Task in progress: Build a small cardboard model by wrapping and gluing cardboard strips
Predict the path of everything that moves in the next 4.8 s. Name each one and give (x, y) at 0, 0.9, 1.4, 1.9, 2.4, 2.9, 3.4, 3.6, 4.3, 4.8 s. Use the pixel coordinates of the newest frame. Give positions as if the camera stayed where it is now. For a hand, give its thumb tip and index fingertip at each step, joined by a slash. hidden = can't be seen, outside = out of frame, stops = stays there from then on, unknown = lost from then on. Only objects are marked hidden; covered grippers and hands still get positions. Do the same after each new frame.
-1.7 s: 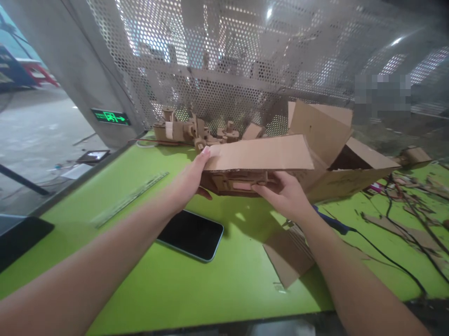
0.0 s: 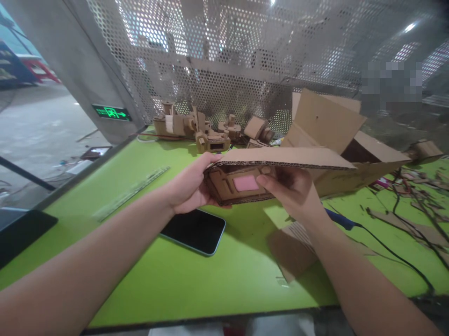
right hand: (259, 177)/(277, 189) (255, 177)/(269, 183) (256, 177)/(264, 178) unknown

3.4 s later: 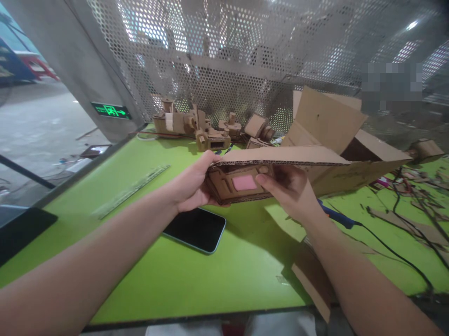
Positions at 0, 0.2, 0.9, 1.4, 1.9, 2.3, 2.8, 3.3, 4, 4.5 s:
long creased cardboard strip: (272, 156) (273, 156) (272, 155) (273, 155) (275, 152) (278, 150) (280, 149) (284, 150) (283, 147) (278, 140)
left hand: (225, 156)/(239, 169) (226, 157)/(239, 170) (227, 159)/(239, 170) (228, 157)/(239, 168) (228, 161)/(239, 170) (231, 162)/(239, 164) (230, 165)/(240, 178) (231, 165)/(241, 178) (230, 171)/(242, 177) (230, 168)/(242, 172)
right hand: (257, 177)/(269, 185) (256, 177)/(270, 184) (256, 178)/(272, 186) (257, 178)/(271, 186) (256, 178)/(267, 181) (255, 180)/(263, 174) (258, 181)/(264, 168) (260, 183)/(266, 170) (261, 185)/(263, 168) (260, 178)/(262, 160)

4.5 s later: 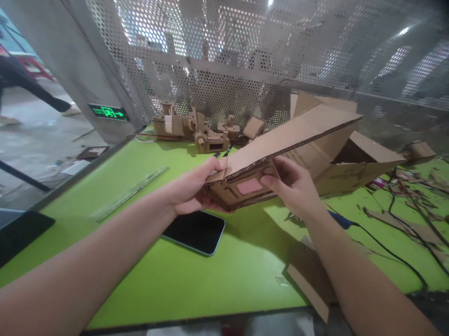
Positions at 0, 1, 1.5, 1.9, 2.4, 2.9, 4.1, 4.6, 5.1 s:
cardboard camera model with pink screen: (247, 187) (243, 176) (242, 177) (241, 177) (239, 175) (231, 176) (238, 175) (238, 176) (236, 179)
long creased cardboard strip: (276, 143) (269, 121) (268, 124) (266, 125) (263, 126) (254, 145) (245, 145) (245, 146) (244, 152)
left hand: (229, 170)/(241, 174) (220, 162)/(236, 170) (220, 162)/(235, 167) (220, 162)/(234, 165) (218, 160)/(232, 161) (214, 162)/(226, 166) (219, 161)/(230, 167) (220, 162)/(233, 168) (219, 164)/(229, 172)
right hand: (259, 180)/(261, 162) (267, 177)/(269, 151) (266, 177)/(267, 153) (264, 177)/(266, 153) (263, 179)/(268, 147) (288, 164)/(290, 147) (273, 174)/(267, 153) (273, 174)/(267, 154) (273, 173)/(270, 149)

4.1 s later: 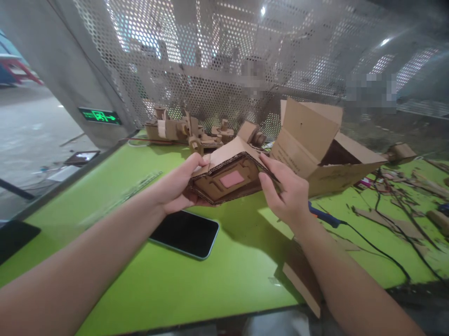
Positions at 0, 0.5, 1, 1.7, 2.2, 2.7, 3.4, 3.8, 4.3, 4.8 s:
long creased cardboard strip: (236, 149) (236, 151) (236, 156) (233, 151) (233, 151) (233, 152) (233, 151) (233, 151) (234, 155) (236, 163)
left hand: (212, 166)/(223, 171) (213, 166)/(226, 172) (212, 168)/(222, 175) (212, 165)/(223, 173) (213, 165)/(224, 173) (214, 166)/(225, 174) (214, 163)/(226, 173) (215, 164)/(225, 172) (213, 164)/(220, 175) (227, 173)/(214, 149)
right hand: (264, 177)/(257, 157) (263, 177)/(257, 158) (264, 175)/(260, 153) (256, 184)/(253, 157) (253, 185)/(253, 154) (257, 180)/(251, 153) (259, 178)/(252, 152) (259, 180)/(252, 153) (264, 176)/(253, 158) (265, 174)/(253, 162)

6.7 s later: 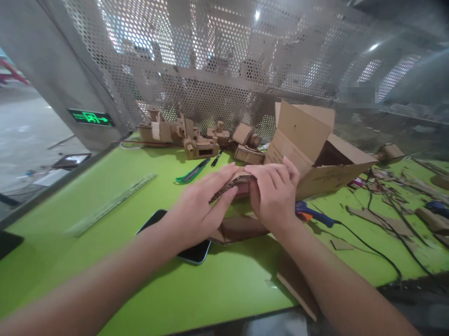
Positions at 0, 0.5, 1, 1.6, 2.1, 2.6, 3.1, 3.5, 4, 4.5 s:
cardboard camera model with pink screen: (241, 189) (243, 191) (242, 195) (244, 203) (240, 189) (236, 187) (236, 188) (233, 191) (228, 196) (227, 198)
long creased cardboard strip: (239, 174) (243, 171) (241, 180) (246, 185) (237, 169) (237, 166) (236, 170) (232, 174) (226, 178) (226, 180)
left hand: (237, 192)/(242, 171) (242, 199)/(246, 170) (237, 199)/(243, 175) (237, 204)/(248, 181) (230, 191)/(234, 169) (235, 200)/(225, 166) (237, 205)/(219, 167) (223, 207)/(221, 160) (216, 211)/(218, 162) (215, 211)/(218, 163)
right hand: (252, 178)/(243, 172) (258, 175)/(247, 164) (251, 184)/(243, 167) (252, 190)/(240, 169) (257, 179)/(245, 163) (259, 175)/(253, 175) (255, 181)/(255, 184) (247, 197)/(245, 183) (245, 208)/(247, 172) (245, 212)/(243, 177)

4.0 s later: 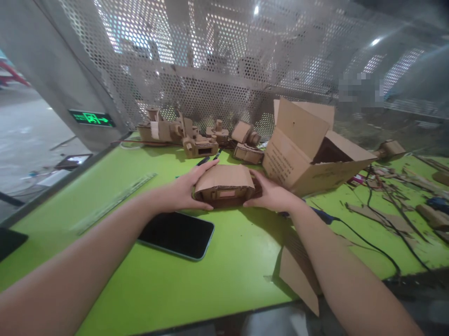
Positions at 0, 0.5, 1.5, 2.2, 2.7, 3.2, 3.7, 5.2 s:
cardboard camera model with pink screen: (227, 194) (226, 195) (226, 198) (225, 199) (224, 195) (221, 195) (222, 191) (219, 189)
left hand: (216, 209)/(218, 160) (215, 209)/(217, 162) (219, 201)/(230, 172) (222, 192)/(229, 172) (220, 181)/(219, 166) (216, 165)/(215, 166) (216, 167)/(216, 161) (214, 174)/(214, 160)
right hand: (244, 206)/(246, 170) (244, 210)/(243, 175) (246, 212)/(246, 170) (245, 195)/(238, 171) (242, 197)/(239, 166) (239, 193)/(236, 167) (242, 186)/(238, 162) (237, 199)/(235, 165)

